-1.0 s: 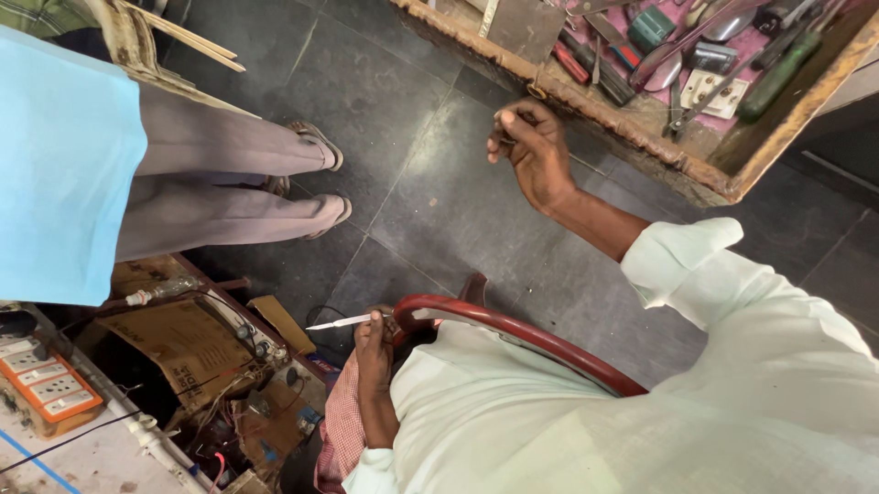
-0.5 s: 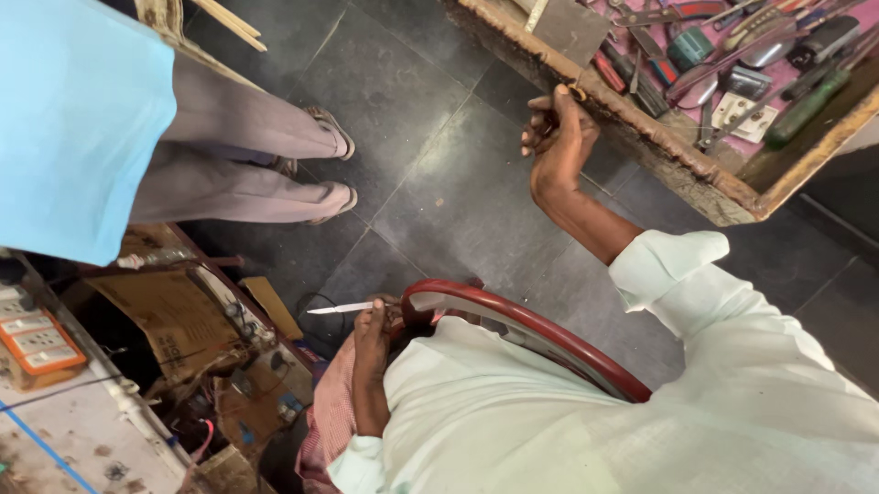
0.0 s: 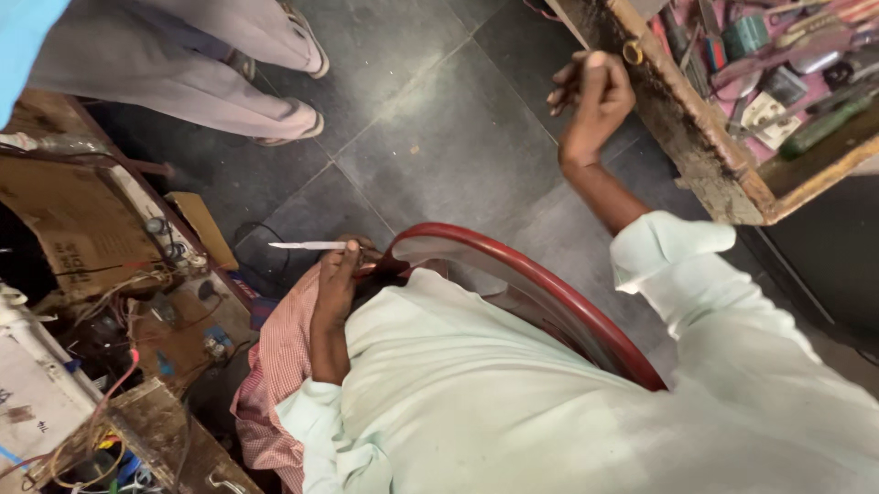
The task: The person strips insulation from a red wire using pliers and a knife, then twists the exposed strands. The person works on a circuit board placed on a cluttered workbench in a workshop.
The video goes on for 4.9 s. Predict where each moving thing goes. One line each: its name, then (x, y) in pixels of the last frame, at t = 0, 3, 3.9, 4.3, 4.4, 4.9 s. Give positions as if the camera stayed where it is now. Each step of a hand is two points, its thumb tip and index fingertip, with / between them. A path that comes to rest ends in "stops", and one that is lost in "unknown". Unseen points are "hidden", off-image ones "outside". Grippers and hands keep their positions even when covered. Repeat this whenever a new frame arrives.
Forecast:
thin metal knife blade: (313, 246) (326, 220) (299, 247) (262, 248) (294, 255) hidden
left hand: (352, 241)/(371, 246) (352, 221)/(381, 223) (330, 239)/(352, 225) (290, 377)/(274, 357) (318, 438)/(309, 417) (447, 421)/(450, 412)
right hand: (599, 55)/(579, 57) (540, 53)/(528, 57) (284, 264)/(281, 263) (272, 259)/(282, 250) (300, 265)/(306, 256) (306, 282)/(320, 274)

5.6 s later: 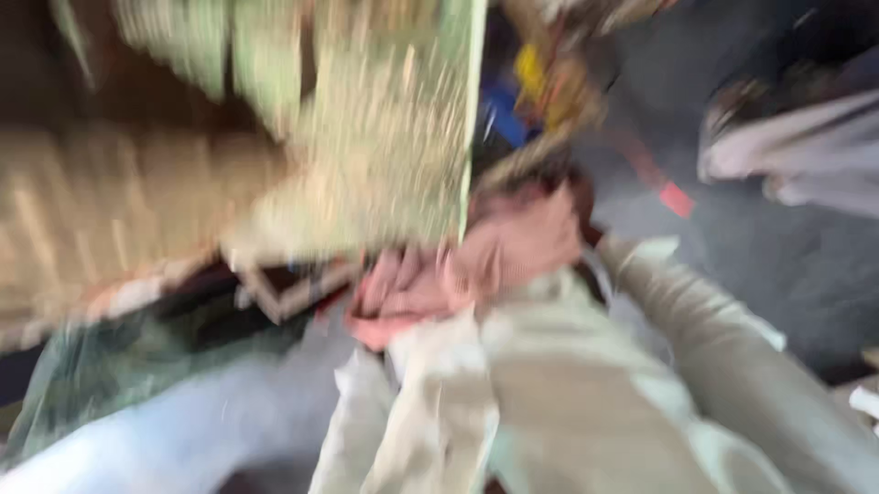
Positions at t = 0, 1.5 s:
left hand: (397, 304)/(398, 297) (518, 327)/(518, 318)
right hand: (543, 187)/(546, 189) (536, 285)/(540, 272)

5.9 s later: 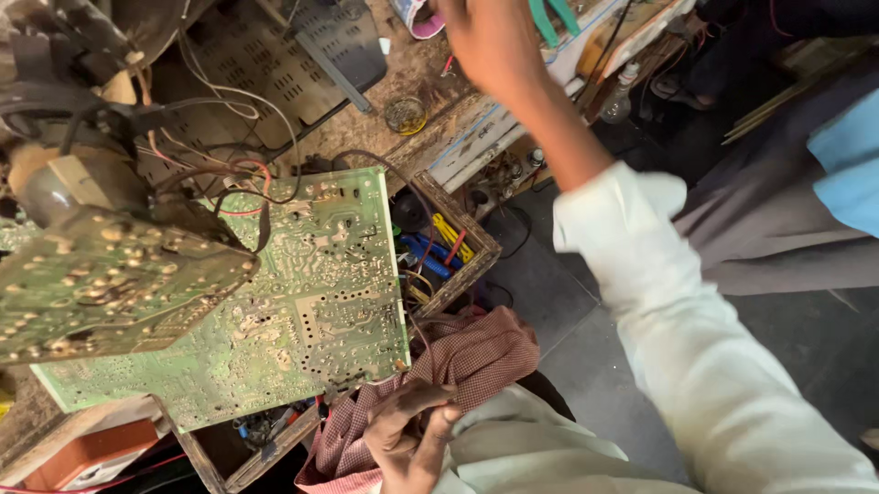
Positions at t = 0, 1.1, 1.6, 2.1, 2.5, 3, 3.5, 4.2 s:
thin metal knife blade: hidden (490, 358) (478, 356) (464, 359) (481, 333) hidden hidden hidden
long red wire: (427, 354) (446, 336) (446, 328) (430, 334) (428, 336) (436, 335) (436, 346) (432, 329)
left hand: (455, 404)/(447, 391) (455, 370)/(445, 351) (454, 368)/(451, 340) (449, 363)/(446, 344) (466, 361)/(463, 344) (471, 370)/(459, 352) (490, 394)/(473, 372) (466, 400)/(467, 370)

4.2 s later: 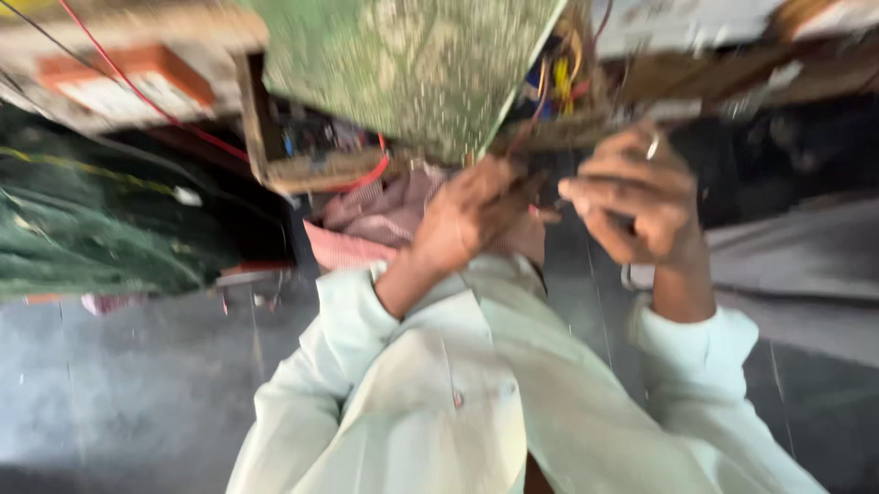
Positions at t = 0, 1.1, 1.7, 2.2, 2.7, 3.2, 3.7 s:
thin metal knife blade: hidden (567, 219) (568, 209) (594, 194) (620, 179) (547, 151) (541, 165)
long red wire: (522, 134) (515, 145) (552, 146) (547, 153) (544, 143) (532, 147) (533, 153)
left hand: (506, 217)/(531, 185) (529, 219)/(543, 190) (552, 240)/(578, 188) (528, 228)/(560, 195) (546, 209)/(544, 179) (532, 172)/(531, 150) (532, 177)/(526, 162)
right hand: (586, 198)/(572, 186) (585, 215)/(572, 208) (592, 202)/(584, 195) (583, 232)/(570, 223) (619, 186)/(624, 177) (572, 160)/(565, 145) (566, 172)/(564, 157)

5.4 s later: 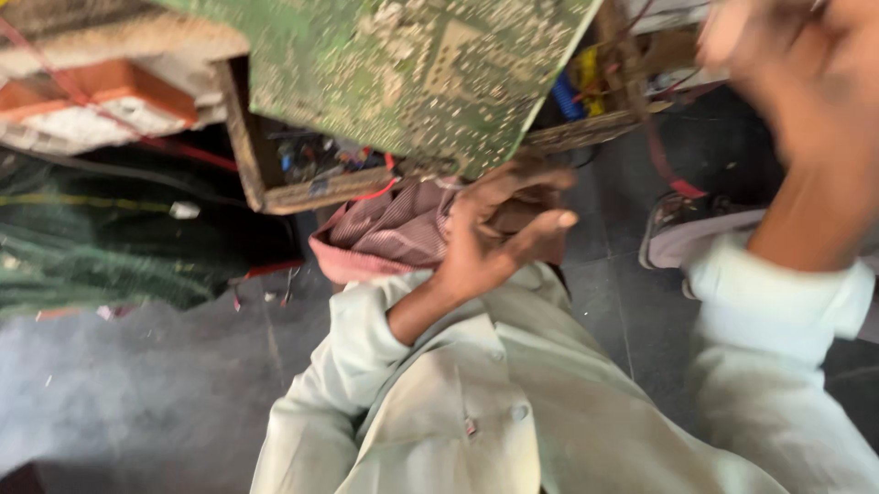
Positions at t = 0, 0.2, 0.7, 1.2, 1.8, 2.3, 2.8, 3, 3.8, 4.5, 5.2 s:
blue-handled pliers: (566, 96) (566, 96) (566, 96) (566, 96) (566, 96) (625, 174) (503, 240) (501, 244) (488, 240) stops
small red wire piece with metal tip: hidden (567, 193) (495, 216) (473, 206) (496, 223) (498, 225) (479, 216) (481, 217) (465, 207) stops
left hand: (565, 224)/(562, 183) (561, 223)/(559, 196) (488, 230)/(492, 219) (465, 221)/(471, 196) (486, 234)/(494, 210) (491, 234)/(496, 226) (476, 225)/(476, 222) (477, 226)/(477, 222) (464, 222)/(468, 215) (468, 227)/(467, 223) (465, 226)/(467, 228)
right hand: (700, 51)/(717, 44) (571, 191)/(584, 181) (568, 103)/(573, 93) (603, 66)/(613, 34) (650, 0)/outside (716, 163)/(689, 169) (502, 258)/(503, 253) (492, 256)/(501, 279) (481, 262)/(475, 241) (486, 255)/(492, 240) (478, 255)/(486, 246)

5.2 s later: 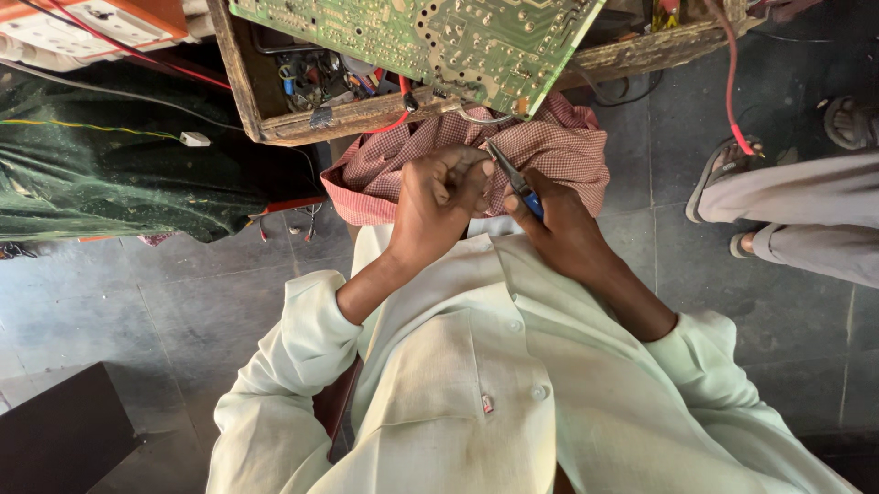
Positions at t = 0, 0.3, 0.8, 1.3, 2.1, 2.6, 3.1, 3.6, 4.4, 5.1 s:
blue-handled pliers: (519, 184) (519, 185) (516, 187) (518, 186) (516, 184) (517, 182) (518, 186) (518, 186) (526, 187) (544, 176)
right hand: (503, 200)/(514, 191) (500, 206)/(513, 192) (500, 203)/(510, 191) (502, 201)/(512, 181) (499, 199)/(511, 177) (501, 200)/(508, 194) (499, 203)/(513, 188) (501, 200)/(511, 192) (510, 204)/(523, 207) (530, 193)/(538, 185)

